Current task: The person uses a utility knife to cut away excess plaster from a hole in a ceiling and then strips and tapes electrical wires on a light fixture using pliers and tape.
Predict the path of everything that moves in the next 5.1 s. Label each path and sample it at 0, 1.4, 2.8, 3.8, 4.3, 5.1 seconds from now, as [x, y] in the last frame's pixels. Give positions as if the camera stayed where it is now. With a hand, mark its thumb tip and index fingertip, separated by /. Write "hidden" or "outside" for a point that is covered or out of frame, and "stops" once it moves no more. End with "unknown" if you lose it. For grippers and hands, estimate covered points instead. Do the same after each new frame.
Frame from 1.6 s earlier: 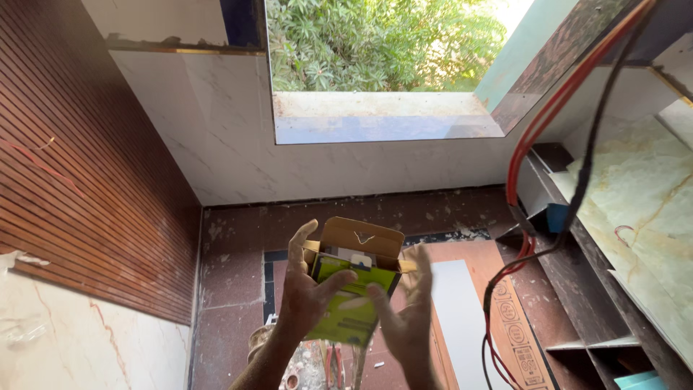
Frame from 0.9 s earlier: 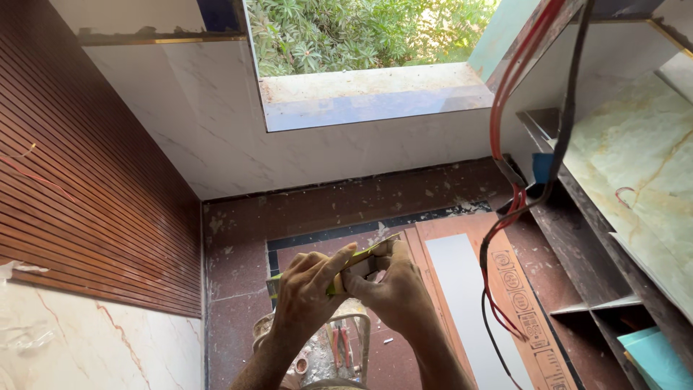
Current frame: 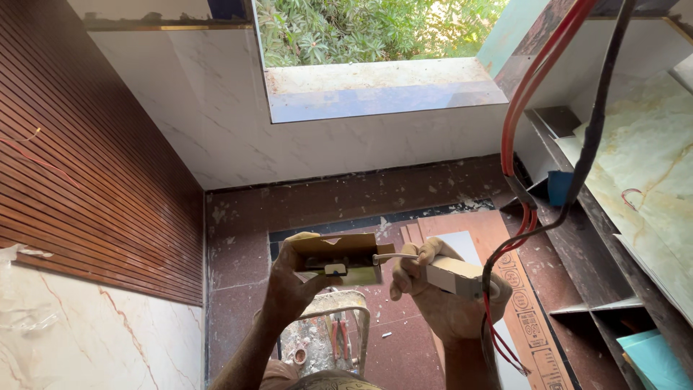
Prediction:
green cardboard box: [336, 260] [312, 277] hidden [351, 267] stops
grey and white LED driver with wire leads: [455, 277] [621, 247] [377, 225] [332, 248] [335, 260] [316, 253]
light fixture in clear plastic wrap: hidden [403, 278] [325, 301] [307, 299] [323, 295] [286, 301]
left hand: [338, 278]/[319, 243] [296, 306]/[293, 307] [324, 247]/[344, 255] [331, 264]/[332, 263] [339, 274]/[345, 258] [314, 267]/[321, 255]
right hand: [497, 279]/[425, 261] [671, 277]/[567, 233] [400, 200]/[356, 228] [362, 230]/[359, 223] [358, 207]/[351, 209] [390, 219]/[380, 221]

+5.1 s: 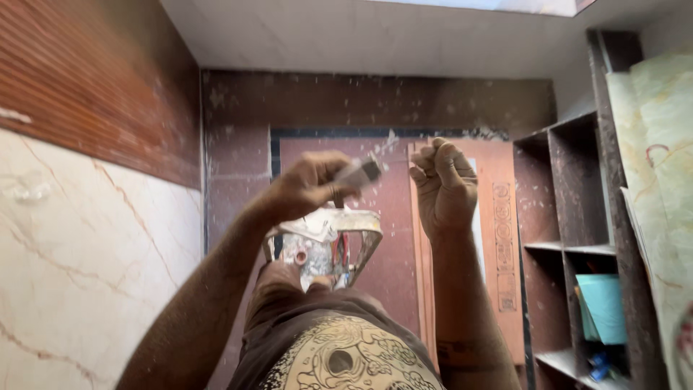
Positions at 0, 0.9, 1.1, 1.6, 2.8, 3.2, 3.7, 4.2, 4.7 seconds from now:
grey and white LED driver with wire leads: [357, 175] [217, 150] [240, 148] [318, 141] [381, 137] [396, 147] [389, 151] [396, 163] [378, 158]
red electrical tape roll: hidden hidden [299, 263] [341, 209] [390, 181] [402, 191] [401, 192] [392, 196] [406, 210]
light fixture in clear plastic wrap: [316, 224] [258, 172] [261, 187] [315, 205] hidden hidden hidden hidden [338, 227]
left hand: [353, 193]/[361, 178] [222, 163]/[227, 156] [243, 161]/[245, 150] [318, 170]/[328, 172] [390, 163]/[394, 165] [403, 178]/[408, 174] [399, 177]/[404, 177] [390, 185]/[399, 193] [376, 178]/[374, 161]
right hand: [453, 149]/[438, 149] [298, 254]/[300, 251] [302, 264]/[304, 265] [336, 229]/[330, 216] [402, 188]/[403, 188] [412, 197]/[417, 201] [406, 202]/[421, 194] [411, 227]/[428, 189] [405, 226]/[409, 219]

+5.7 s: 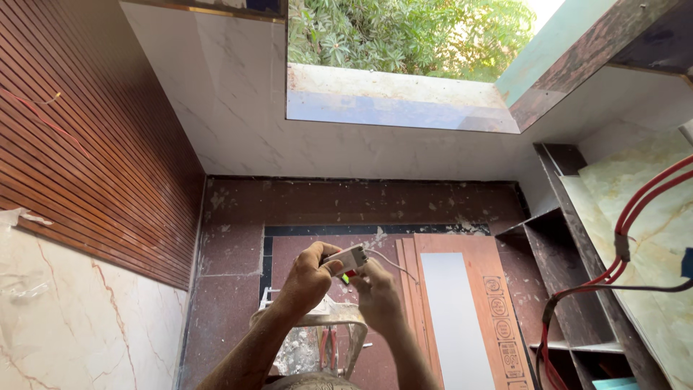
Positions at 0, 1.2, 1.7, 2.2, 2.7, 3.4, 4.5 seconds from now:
grey and white LED driver with wire leads: [348, 260] [358, 246] [349, 248] [357, 219] [366, 241] [367, 241] [373, 254]
red electrical tape roll: [351, 273] [351, 239] [353, 265] [362, 249] [356, 231] [364, 264] hidden
light fixture in clear plastic wrap: hidden [365, 311] [258, 271] [282, 217] [331, 314] hidden [338, 301]
left hand: [336, 262]/[340, 256] [347, 254]/[349, 244] [334, 250]/[336, 243] [334, 230]/[338, 201] [356, 243]/[357, 235] [347, 244]/[357, 235] [354, 261]/[361, 251]
right hand: [352, 274]/[351, 279] [361, 261]/[356, 259] [360, 273]/[356, 272] [364, 267]/[354, 272] [368, 253]/[363, 248] [371, 275]/[365, 271] [406, 258]/[382, 264]

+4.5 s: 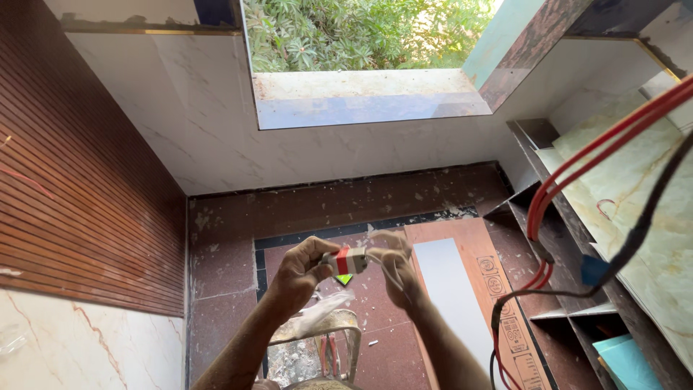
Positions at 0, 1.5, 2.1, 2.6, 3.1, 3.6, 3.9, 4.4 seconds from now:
grey and white LED driver with wire leads: [349, 261] [336, 279] [334, 274] [334, 276] [336, 273] [336, 262] [344, 273] [330, 254]
red electrical tape roll: hidden [335, 255] [323, 266] [323, 266] [323, 266] [322, 261] hidden hidden
light fixture in clear plastic wrap: [318, 314] [325, 321] [321, 313] [317, 312] [319, 314] [272, 308] [310, 307] hidden
left hand: [331, 271]/[337, 259] [321, 252]/[342, 281] [318, 237]/[329, 271] [330, 244]/[329, 279] [327, 250]/[329, 282] [306, 245]/[319, 273] [344, 250]/[339, 262] [313, 240]/[328, 264]
right hand: [384, 260]/[363, 268] [396, 281]/[397, 222] [313, 290]/[337, 269] [314, 293]/[340, 285] [319, 279]/[337, 298] [331, 262]/[334, 297] [338, 280]/[334, 295] [328, 263]/[330, 288]

